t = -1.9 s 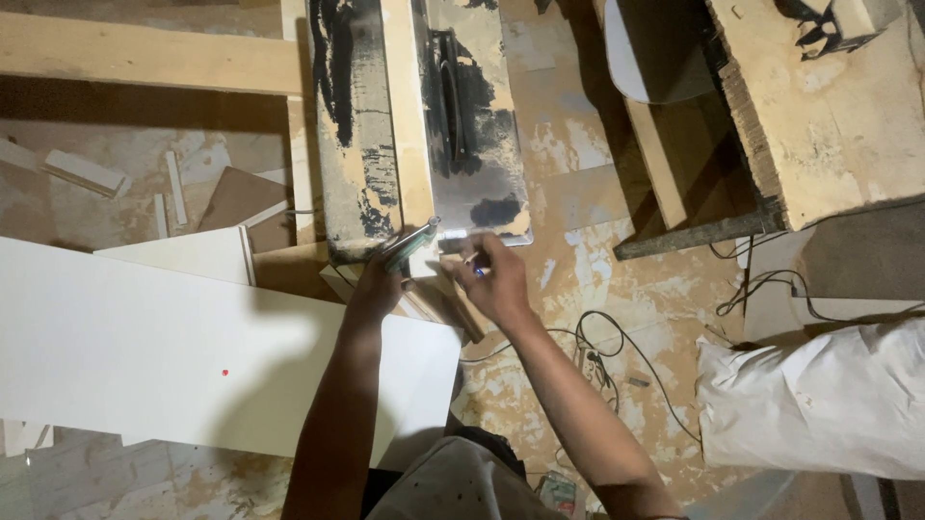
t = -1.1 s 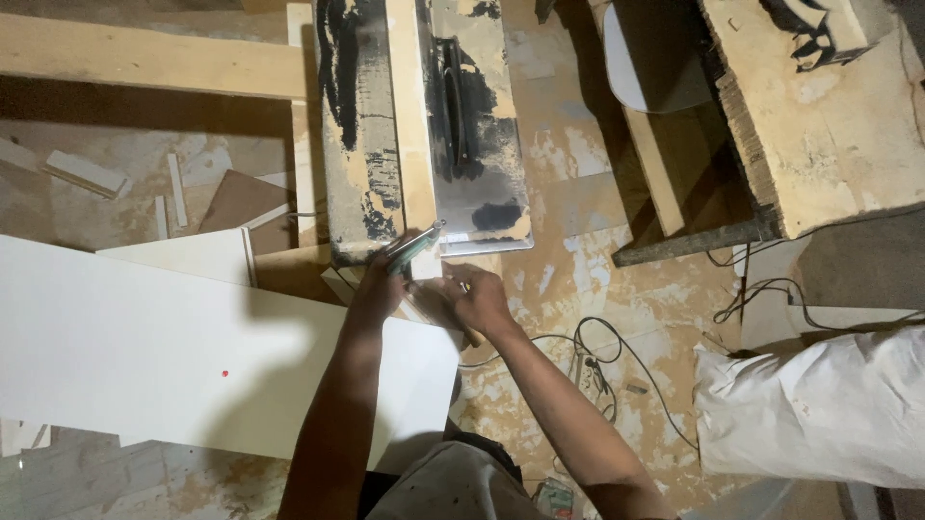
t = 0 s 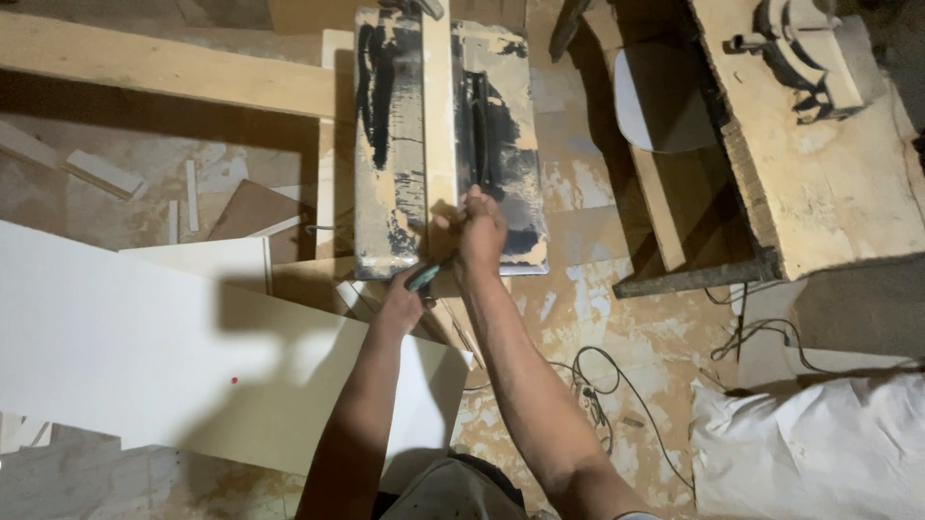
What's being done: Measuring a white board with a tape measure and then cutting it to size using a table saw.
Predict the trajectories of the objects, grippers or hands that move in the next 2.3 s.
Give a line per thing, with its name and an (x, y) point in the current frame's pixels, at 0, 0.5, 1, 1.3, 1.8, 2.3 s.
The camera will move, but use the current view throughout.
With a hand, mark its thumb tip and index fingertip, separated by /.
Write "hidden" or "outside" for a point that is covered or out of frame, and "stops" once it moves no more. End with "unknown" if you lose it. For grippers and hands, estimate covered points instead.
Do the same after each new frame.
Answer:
left hand: (427, 259)/(431, 267) (431, 253)/(427, 272) (431, 253)/(433, 267) (420, 263)/(434, 261) (419, 263)/(430, 268) (355, 307)/(369, 310)
right hand: (473, 190)/(461, 199) (464, 226)/(455, 240) (448, 283)/(452, 255) (442, 270)/(455, 253) (423, 264)/(446, 262) (465, 315)/(492, 273)

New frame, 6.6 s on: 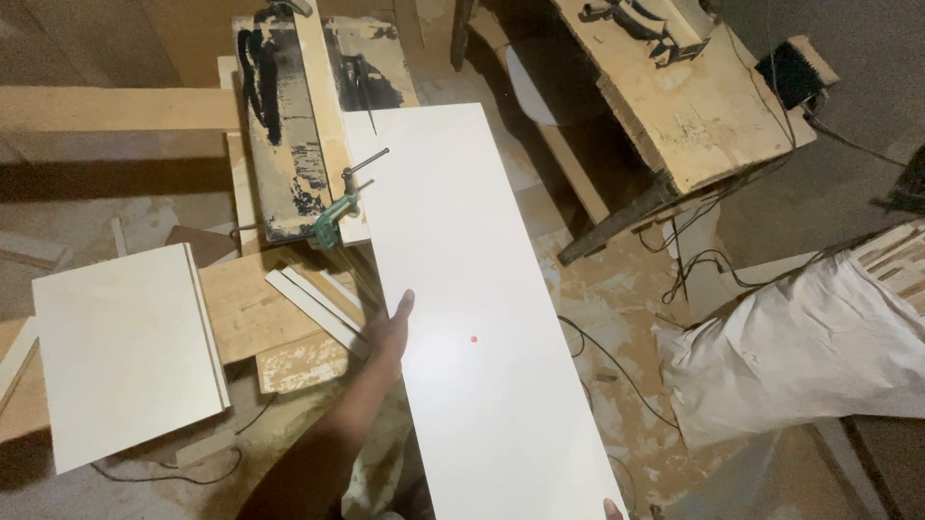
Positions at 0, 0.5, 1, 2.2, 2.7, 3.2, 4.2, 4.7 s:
long white board with red dot: (474, 318) (470, 300) (461, 283) (496, 427) (574, 513) outside outside (29, 336)
left hand: (415, 284)/(392, 306) (409, 272)/(392, 295) (411, 322)/(399, 352) (430, 352)/(406, 369) (479, 397)/(436, 407) (149, 441)/(175, 464) (27, 450)/(56, 487) (13, 446)/(68, 475)

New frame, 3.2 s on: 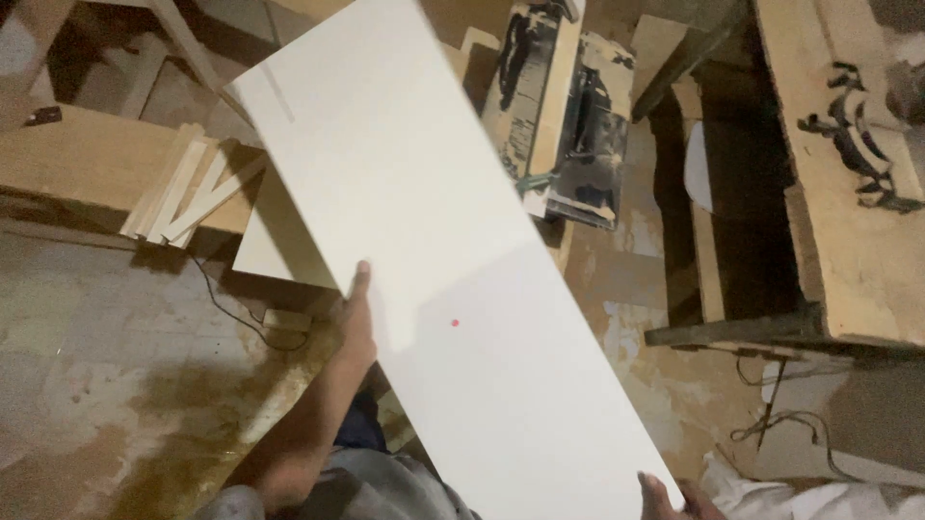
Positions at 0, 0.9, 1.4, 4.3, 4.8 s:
long white board with red dot: (441, 289) (286, 131) (301, 156) (309, 88) (309, 88)
narrow white offcut strip: hidden hidden hidden outside (444, 158)
left hand: (366, 264)/(347, 296) (222, 238)/(218, 276) (220, 230)/(230, 272) unknown
right hand: (649, 472)/(656, 476) (474, 261)/(478, 264) (482, 282)/(489, 289) outside (432, 158)/(438, 186)

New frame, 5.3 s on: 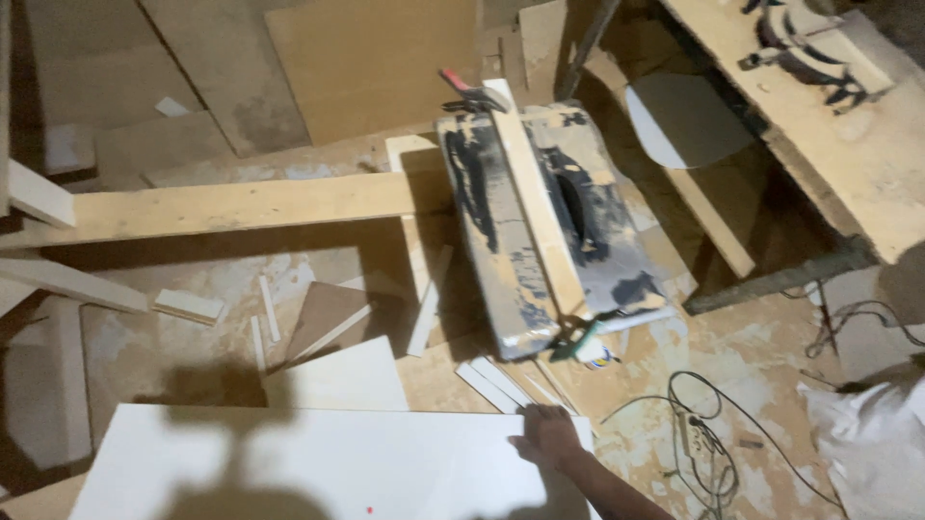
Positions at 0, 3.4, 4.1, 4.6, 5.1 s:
long white board with red dot: (347, 474) (838, 450) (873, 443) (888, 435) (924, 436)
left hand: (132, 482)/(180, 494) (701, 476)/(664, 470) (693, 471)/(648, 461) (684, 449)/(650, 442) (693, 437)/(654, 434)
right hand: (510, 440)/(518, 409) outside outside outside (860, 514)/outside

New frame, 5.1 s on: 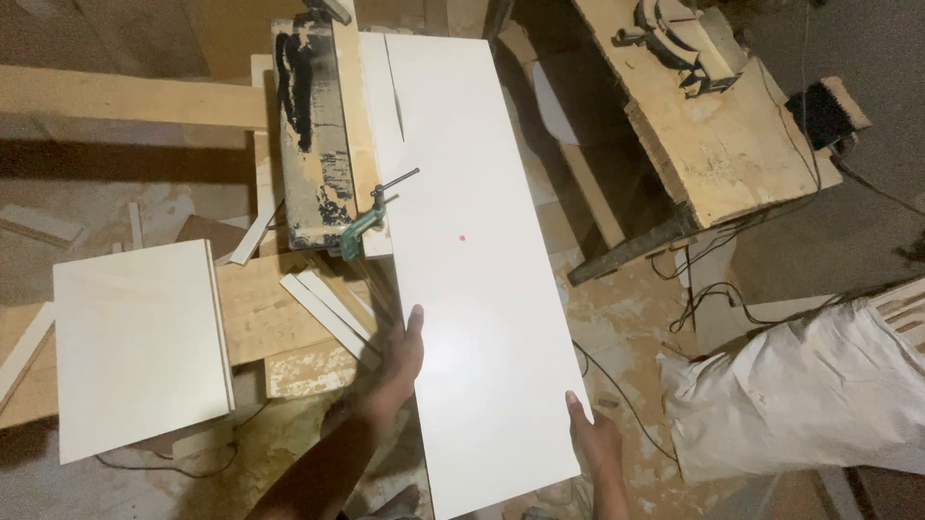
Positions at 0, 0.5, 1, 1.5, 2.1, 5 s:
long white board with red dot: (465, 227) (463, 211) (461, 213) (465, 212) (567, 149) (492, 334)
left hand: (414, 306)/(405, 318) (413, 288)/(404, 303) (411, 314)/(403, 329) (415, 324)/(415, 339) (550, 247)/(515, 251) (423, 331)/(425, 351)
right hand: (570, 393)/(575, 415) (565, 376)/(573, 392) (554, 374)/(563, 390) (545, 380)/(561, 381) (670, 300)/(671, 312) (598, 511)/outside

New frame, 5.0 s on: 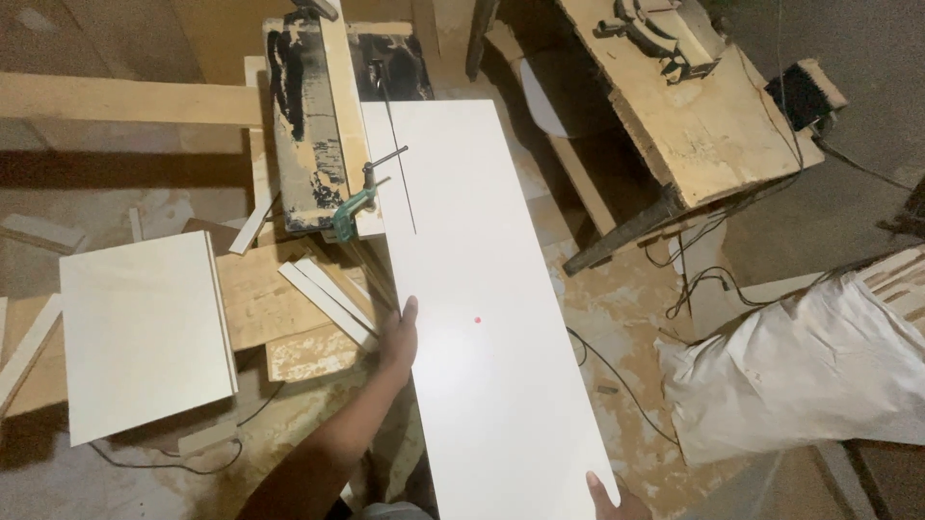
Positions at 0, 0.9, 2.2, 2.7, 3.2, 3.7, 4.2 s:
long white board with red dot: (480, 303) (449, 195) (428, 108) (419, 71) (413, 49) (412, 32) (409, 22)
left hand: (411, 298)/(415, 321) (419, 337)/(403, 353) (435, 274)/(401, 289) (416, 230)/(403, 253) (406, 219)/(398, 222) (413, 237)/(418, 262) (394, 360)/(385, 366)
right hand: (589, 468)/(592, 483) (547, 337)/(554, 358) (517, 235)/(537, 258) (506, 198)/(528, 223) (490, 191)/(508, 200) (486, 163)/(510, 179) (480, 144)/(513, 163)

